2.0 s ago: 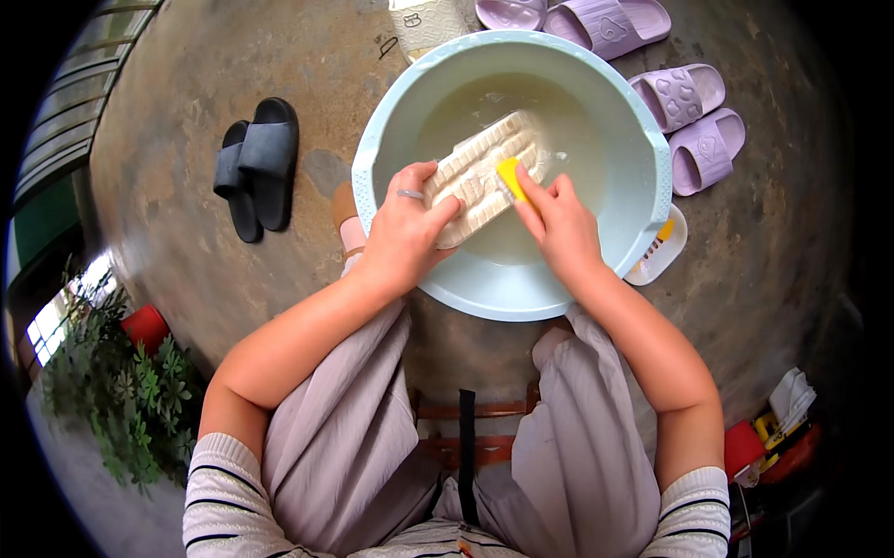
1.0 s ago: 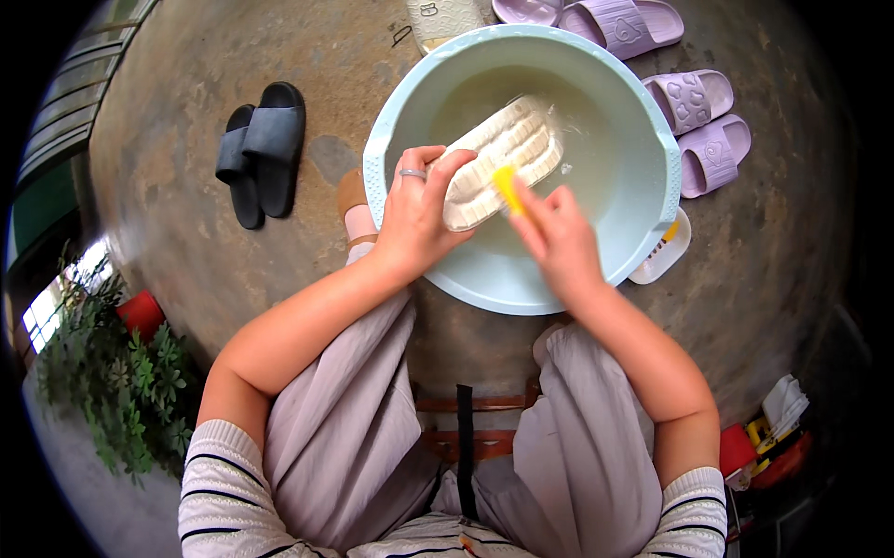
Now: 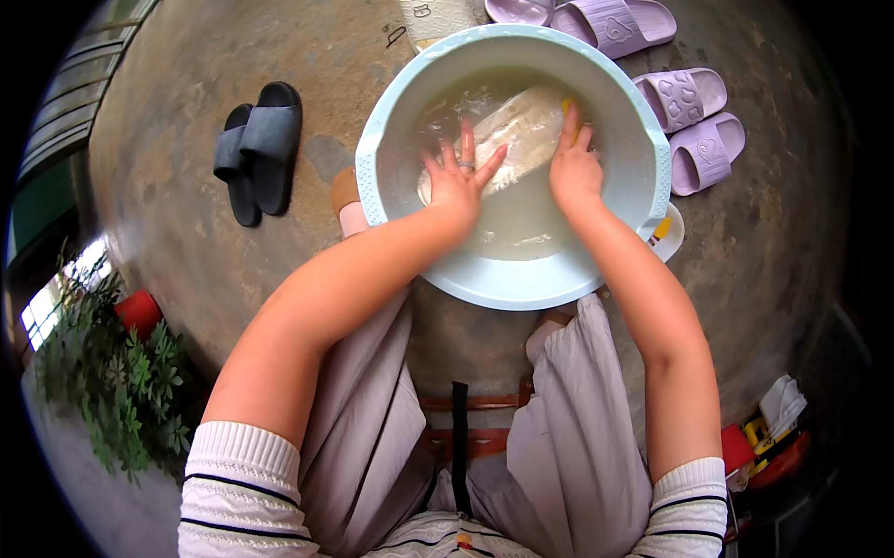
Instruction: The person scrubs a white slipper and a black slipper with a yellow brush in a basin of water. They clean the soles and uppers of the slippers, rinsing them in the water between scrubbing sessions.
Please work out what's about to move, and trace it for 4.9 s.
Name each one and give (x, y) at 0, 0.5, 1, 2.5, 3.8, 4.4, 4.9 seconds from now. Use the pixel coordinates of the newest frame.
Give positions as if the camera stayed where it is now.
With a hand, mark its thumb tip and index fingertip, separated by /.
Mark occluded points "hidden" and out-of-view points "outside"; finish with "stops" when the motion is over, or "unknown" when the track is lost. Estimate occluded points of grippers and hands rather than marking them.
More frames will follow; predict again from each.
white slipper: (503, 144) (500, 127) (507, 143) (497, 156) (502, 146) (523, 144) (502, 156)
yellow brush with red handle: (568, 114) (500, 156) (547, 106) (543, 121) (560, 144) (513, 128) (609, 173)
left hand: (469, 188)/(499, 146) (476, 202)/(447, 121) (482, 207)/(463, 124) (467, 189)/(475, 141) (496, 183)/(508, 132) (489, 177)/(493, 129) (542, 194)/(563, 131)
right hand: (563, 156)/(573, 106) (496, 192)/(485, 148) (534, 138)/(528, 102) (540, 153)/(541, 119) (556, 155)/(560, 124) (523, 160)/(519, 127) (607, 195)/(619, 161)

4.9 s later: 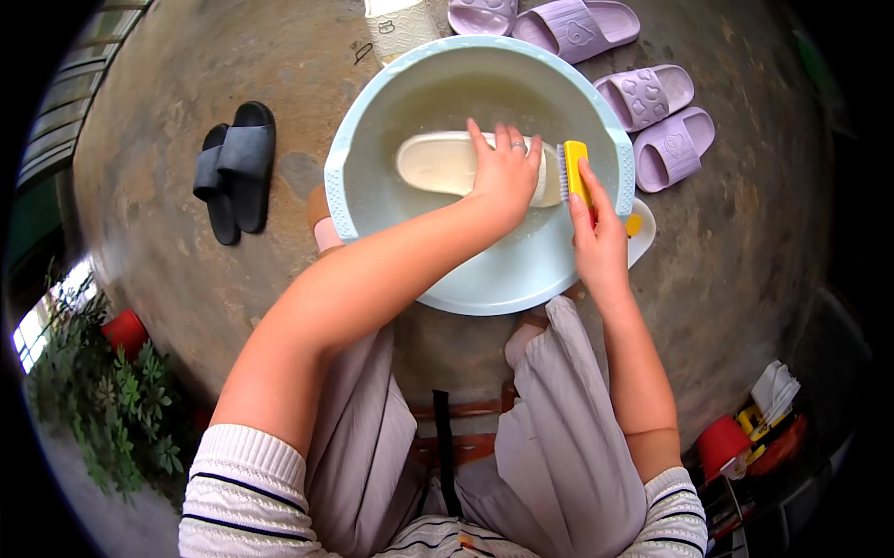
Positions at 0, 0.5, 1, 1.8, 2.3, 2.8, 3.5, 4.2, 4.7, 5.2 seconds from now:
white slipper: (472, 166) (520, 137) (493, 138) (483, 124) (490, 165) (497, 199) (496, 183) (492, 166) (491, 194) (444, 193)
yellow brush with red handle: (576, 176) (590, 173) (573, 202) (530, 205) (524, 164) (547, 191) (542, 180) (568, 169) (554, 148) (484, 179)
left hand: (512, 202)/(530, 138) (513, 179)/(509, 91) (510, 193)/(490, 86) (497, 179)/(466, 76) (500, 196)/(490, 101) (509, 231)/(525, 148) (501, 220)/(515, 131) (487, 214)/(475, 114) (487, 192)/(466, 151) (438, 196)/(431, 180)
right hand: (573, 198)/(585, 164) (579, 201)/(600, 163) (550, 237)/(576, 184) (543, 238)/(545, 185) (554, 190)/(535, 161) (558, 195)/(568, 171) (554, 187)/(582, 175) (585, 182)/(609, 166) (558, 188)/(580, 136) (505, 208)/(513, 166)

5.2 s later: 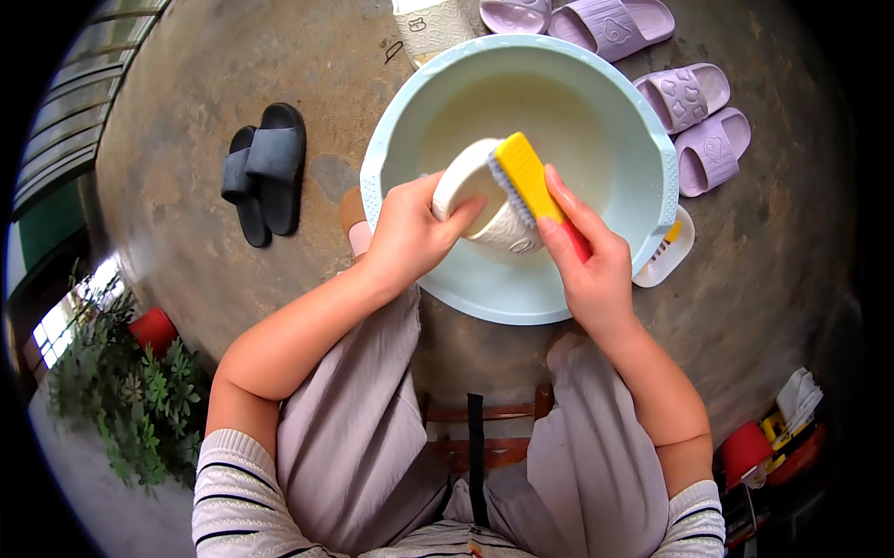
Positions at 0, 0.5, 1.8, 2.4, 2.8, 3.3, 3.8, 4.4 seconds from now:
white slipper: (486, 198) (510, 183) (508, 178) (506, 148) (549, 179) (542, 190) (548, 219) (534, 178)
yellow brush with red handle: (529, 186) (585, 159) (573, 175) (603, 134) (628, 124) (593, 160) (559, 192) (558, 213)
left hand: (480, 202)/(473, 184) (477, 185)/(473, 166) (435, 142)/(460, 151) (425, 150)/(426, 129) (450, 194)/(452, 120) (477, 221)/(483, 118) (497, 246)/(525, 158) (486, 219)/(539, 153)
right hand: (551, 217)/(559, 171) (586, 195)/(589, 158) (573, 182)/(593, 180) (624, 168)/(640, 160) (643, 162)/(655, 159) (623, 196)/(642, 191) (582, 203)/(590, 194) (568, 220)/(558, 199)

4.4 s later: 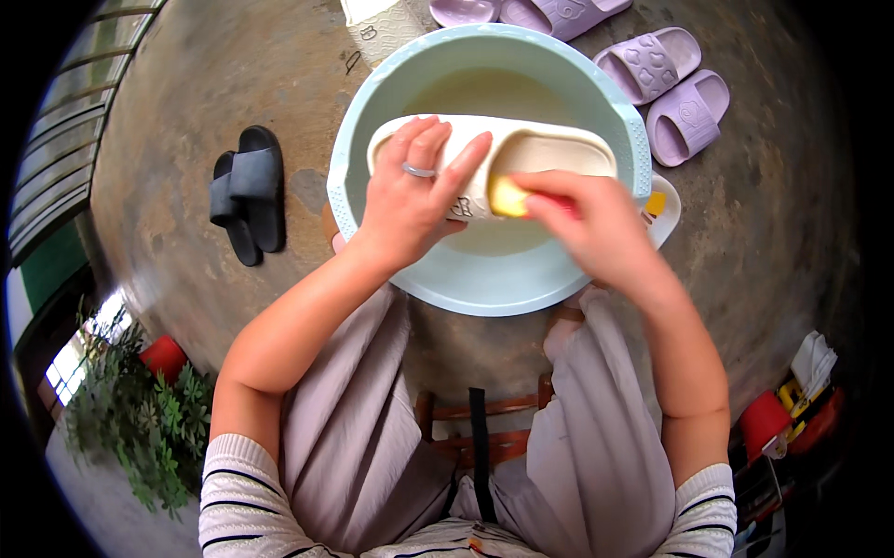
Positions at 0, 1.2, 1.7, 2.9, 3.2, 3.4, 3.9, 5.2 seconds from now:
white slipper: (492, 167) (485, 150) (488, 171) (439, 185) (469, 208) (443, 187) (479, 159) (434, 198)
yellow brush with red handle: (518, 199) (519, 125) (530, 121) (529, 145) (474, 152) (469, 132) (525, 143) (586, 103)
left hand: (454, 215)/(488, 143) (462, 195)/(461, 121) (478, 168)/(477, 165) (390, 157)/(463, 172) (417, 179)/(480, 198) (444, 223)/(424, 168) (493, 225)/(490, 159) (409, 220)/(435, 129)
right hand: (529, 205)/(517, 186) (532, 185)/(528, 131) (545, 169)/(542, 127) (540, 195)/(534, 158) (517, 202)/(504, 161) (520, 179)/(509, 136) (546, 184)/(544, 155) (574, 175)/(563, 138)

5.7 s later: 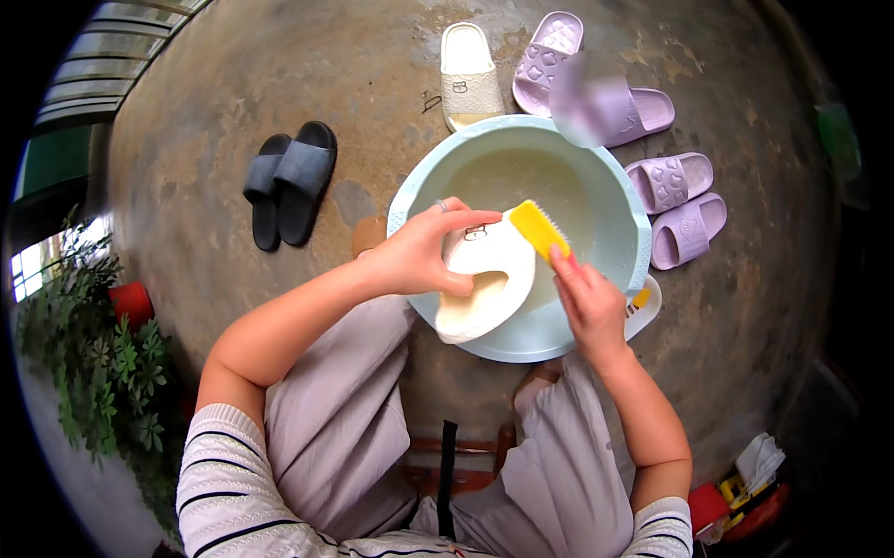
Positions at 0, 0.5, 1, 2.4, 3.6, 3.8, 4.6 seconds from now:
white slipper: (486, 276) (490, 278) (406, 52) (387, 77) stops
yellow brush with red handle: (542, 236) (577, 224) (586, 221) (550, 247) (561, 227) (567, 216) (542, 220)
black slipper: (306, 180) (306, 180) (306, 180) (306, 180) (450, 250) (473, 289) (471, 232)
left hand: (464, 281)/(499, 220) (472, 287)/(505, 224) (391, 77)/(379, 9) (386, 154)/(379, 153) (394, 200)/(447, 225) (461, 237)/(487, 273) (439, 282)/(434, 189)
right hand: (567, 274)/(563, 240) (572, 275)/(576, 239) (592, 266)/(600, 231) (561, 282)/(564, 255) (566, 260)/(578, 230) (566, 239)/(577, 215) (549, 234)/(551, 214)

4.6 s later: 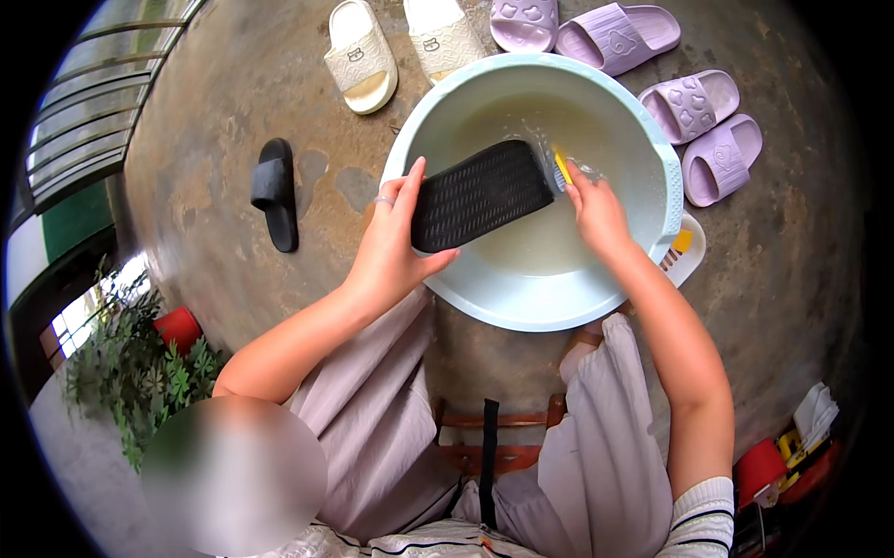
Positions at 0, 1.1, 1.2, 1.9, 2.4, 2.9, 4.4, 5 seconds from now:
yellow brush with red handle: (562, 170) (542, 146) (556, 138) (477, 197) (540, 157) (530, 155) (547, 171) (504, 182)
black slipper: (479, 197) (501, 197) (506, 192) (512, 165) (475, 178) (472, 180) (484, 209) (474, 205)
left hand: (451, 257)/(423, 160) (466, 254)/(454, 183) (465, 251)/(452, 180) (478, 227)/(421, 126) (457, 239)/(424, 169) (454, 239)/(420, 175) (445, 267)/(435, 198) (449, 261)/(408, 162)
right hand: (571, 184)/(571, 162) (546, 173)/(544, 144) (562, 154)/(562, 128) (498, 244)/(486, 199) (540, 186)/(537, 155) (538, 183)/(534, 152) (548, 193)/(550, 167) (509, 215)/(506, 179)

